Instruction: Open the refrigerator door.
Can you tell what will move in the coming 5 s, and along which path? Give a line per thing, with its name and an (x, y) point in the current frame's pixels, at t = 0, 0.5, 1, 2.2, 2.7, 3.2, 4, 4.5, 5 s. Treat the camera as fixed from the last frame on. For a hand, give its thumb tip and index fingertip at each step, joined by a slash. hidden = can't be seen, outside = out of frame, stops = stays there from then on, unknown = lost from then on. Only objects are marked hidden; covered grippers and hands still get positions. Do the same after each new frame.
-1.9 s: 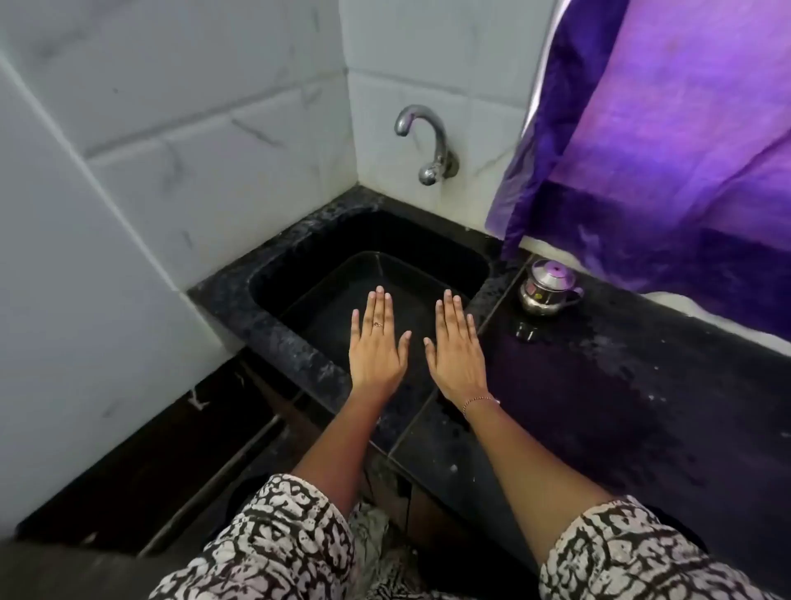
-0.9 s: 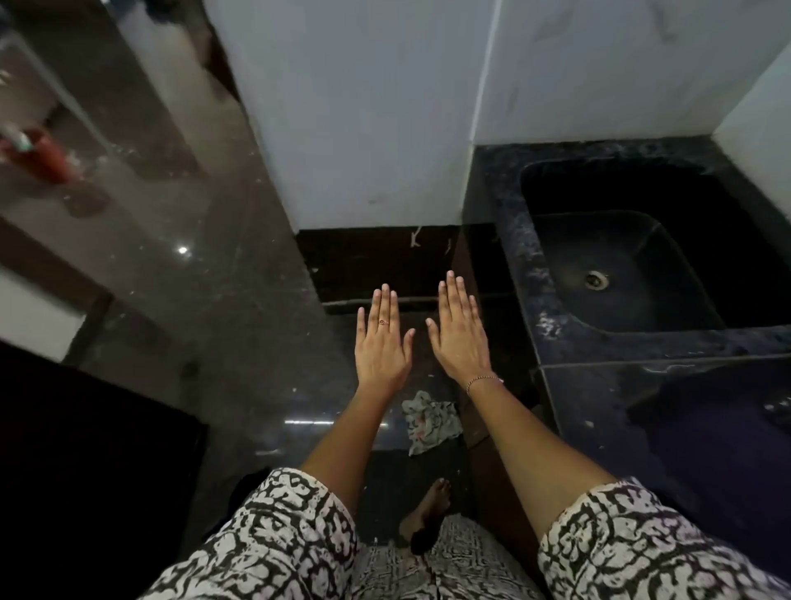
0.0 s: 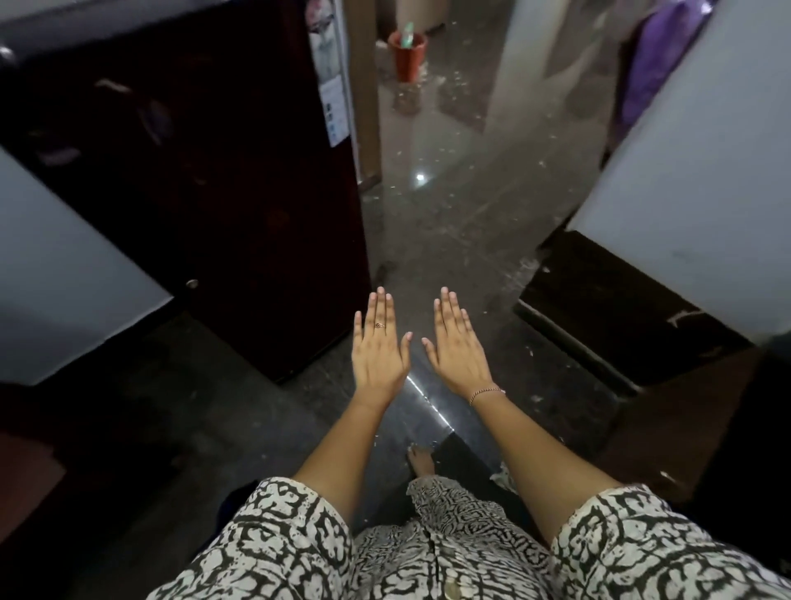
maroon refrigerator door: (229, 186) (229, 186) (229, 186) (231, 145) (248, 159) (259, 170) (315, 194) (349, 201) (387, 190)
left hand: (406, 331)/(381, 299) (313, 287)/(277, 270) (187, 236)/(131, 224) (58, 146)/(111, 178) (93, 168)/(156, 203) (190, 195)/(100, 216) (292, 207)/(232, 160) (372, 196)/(342, 146) (474, 176)/(453, 130)
right hand: (425, 336)/(442, 300) (330, 289)/(331, 256) (209, 249)/(209, 220) (121, 243)/(119, 238) (161, 272)/(157, 264) (205, 264)/(211, 197) (337, 255)/(325, 196) (374, 172)/(370, 115) (481, 127)/(455, 108)

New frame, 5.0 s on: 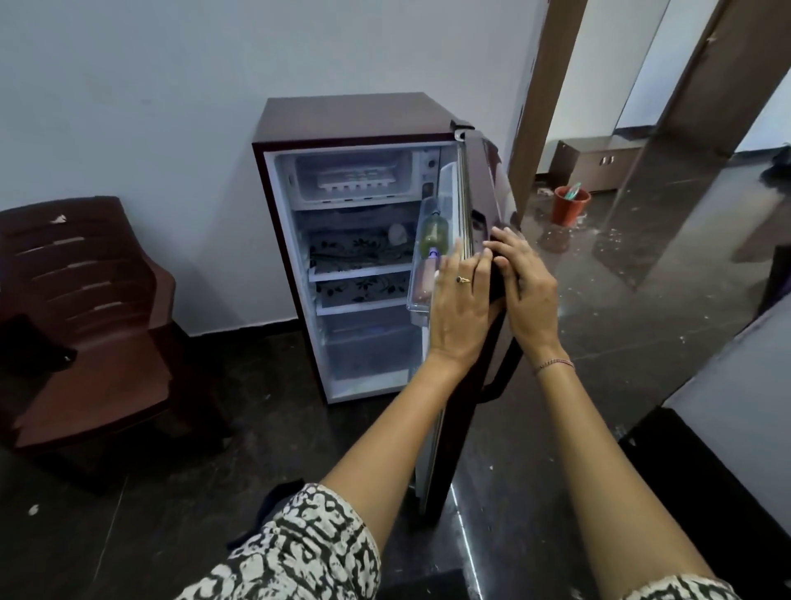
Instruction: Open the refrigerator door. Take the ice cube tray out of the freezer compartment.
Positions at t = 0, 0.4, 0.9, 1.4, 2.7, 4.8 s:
maroon refrigerator door: (467, 291) (489, 298) (495, 299) (511, 289) stops
left hand: (498, 289)/(484, 253) (556, 300)/(555, 269) (574, 305)/(577, 273) (490, 307)/(484, 266) (361, 236)/(347, 215) (305, 188)/(314, 187)
right hand: (501, 256)/(489, 241) (576, 254)/(556, 248) (605, 255)/(586, 245) (498, 291)/(510, 258) (372, 230)/(382, 215) (399, 185)/(396, 181)

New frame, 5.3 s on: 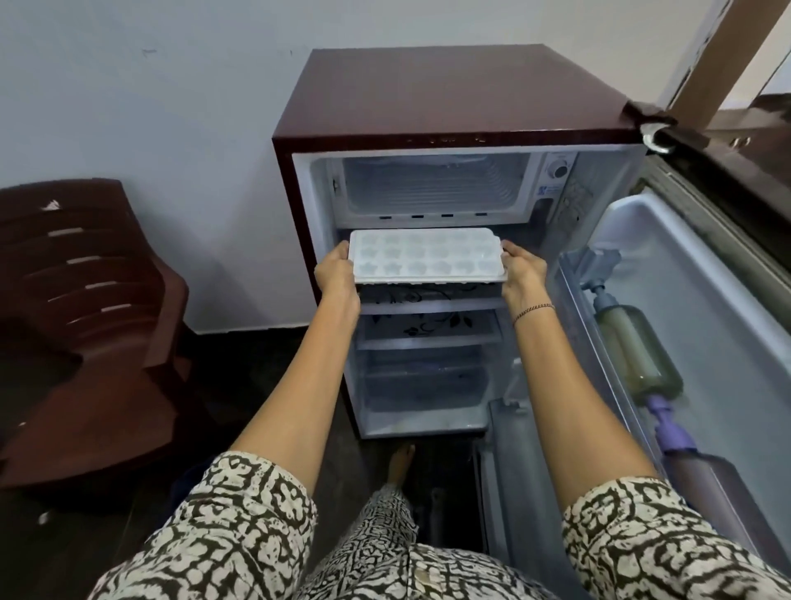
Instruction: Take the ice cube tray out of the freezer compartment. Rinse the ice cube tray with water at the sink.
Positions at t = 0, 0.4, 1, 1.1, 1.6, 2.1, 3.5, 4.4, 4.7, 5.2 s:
white ice cube tray: (426, 256) (412, 316) (389, 436) (397, 460) outside outside hidden hidden hidden hidden
left hand: (357, 261)/(362, 252) (338, 325)/(342, 305) (316, 408)/(318, 390) (323, 421)/(325, 403) (415, 527)/(422, 502) outside unknown
right hand: (495, 260)/(497, 248) (490, 324)/(494, 313) (477, 473)/(484, 461) (485, 502)/(494, 495) outside outside unknown

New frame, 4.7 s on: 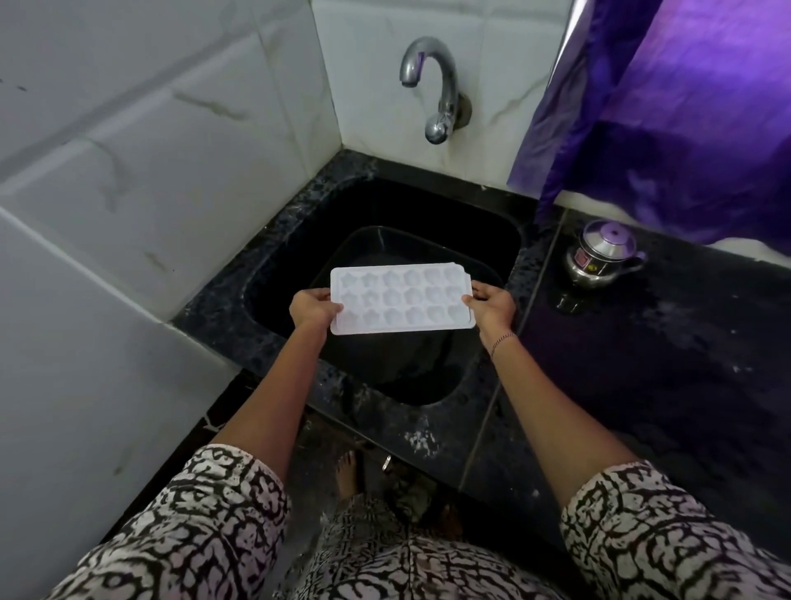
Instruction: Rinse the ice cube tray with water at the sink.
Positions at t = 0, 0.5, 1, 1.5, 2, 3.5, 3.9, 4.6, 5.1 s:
white ice cube tray: (402, 298) (398, 277) (394, 272) (391, 260) (390, 243) (364, 210) (361, 209) (357, 201) (352, 220)
left hand: (341, 309)/(329, 296) (340, 281)/(332, 268) (339, 277)/(333, 264) (324, 261)/(327, 257) (325, 234)/(328, 226) (364, 206)/(354, 202) (362, 204)/(352, 201) (360, 196)/(351, 195) (353, 214)/(345, 216)
right hand: (464, 300)/(472, 286) (460, 284)/(469, 270) (450, 285)/(462, 276) (450, 279)/(455, 268) (443, 263)/(454, 255) (428, 122)/(436, 131) (424, 126)/(447, 135) (430, 214)/(417, 203) (427, 234)/(415, 217)

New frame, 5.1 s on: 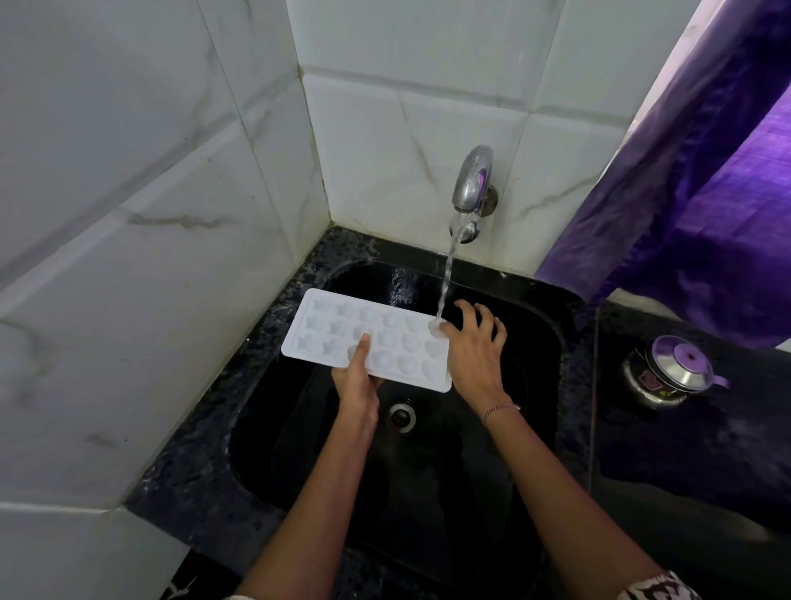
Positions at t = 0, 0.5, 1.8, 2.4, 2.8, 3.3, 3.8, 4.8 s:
white ice cube tray: (368, 340) (377, 318) (378, 319) (396, 336) (390, 343) (394, 319) (394, 306) (392, 312)
left hand: (372, 337)/(356, 331) (382, 317)/(368, 313) (389, 324)/(378, 329) (401, 334)/(388, 332) (394, 339)/(384, 339) (400, 320)/(391, 317) (402, 309)/(391, 308) (402, 321)/(387, 319)
right hand: (462, 352)/(443, 330) (471, 350)/(448, 327) (443, 369)/(452, 365) (464, 353)/(442, 325) (457, 356)/(437, 333) (442, 335)/(441, 328) (447, 332)/(444, 322) (457, 372)/(456, 355)

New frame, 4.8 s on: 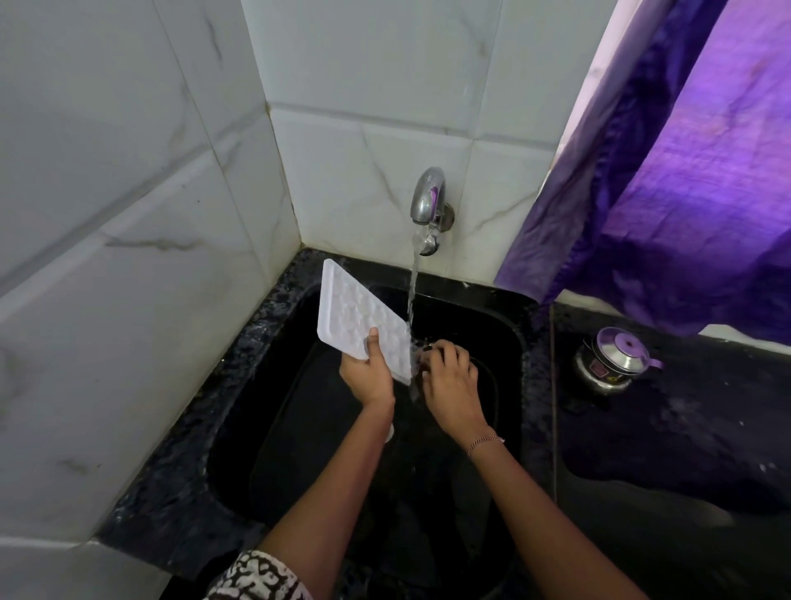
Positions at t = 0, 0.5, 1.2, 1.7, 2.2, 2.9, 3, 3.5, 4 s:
white ice cube tray: (363, 322) (372, 364) (383, 340) (394, 333) (406, 325) (427, 328) (425, 328) (417, 356) (399, 353)
left hand: (374, 329)/(359, 328) (378, 355)/(358, 350) (387, 355)/(381, 340) (393, 347)/(389, 332) (404, 337)/(400, 319) (419, 342)/(422, 323) (419, 343)/(420, 324) (410, 369)/(411, 354) (392, 365)/(391, 351)
right hand: (428, 374)/(426, 359) (418, 360)/(428, 345) (418, 343)/(421, 325) (427, 359)/(423, 324) (426, 335)/(410, 319) (423, 349)/(409, 320) (423, 352)/(409, 320) (408, 366)/(399, 329) (406, 339)/(408, 328)

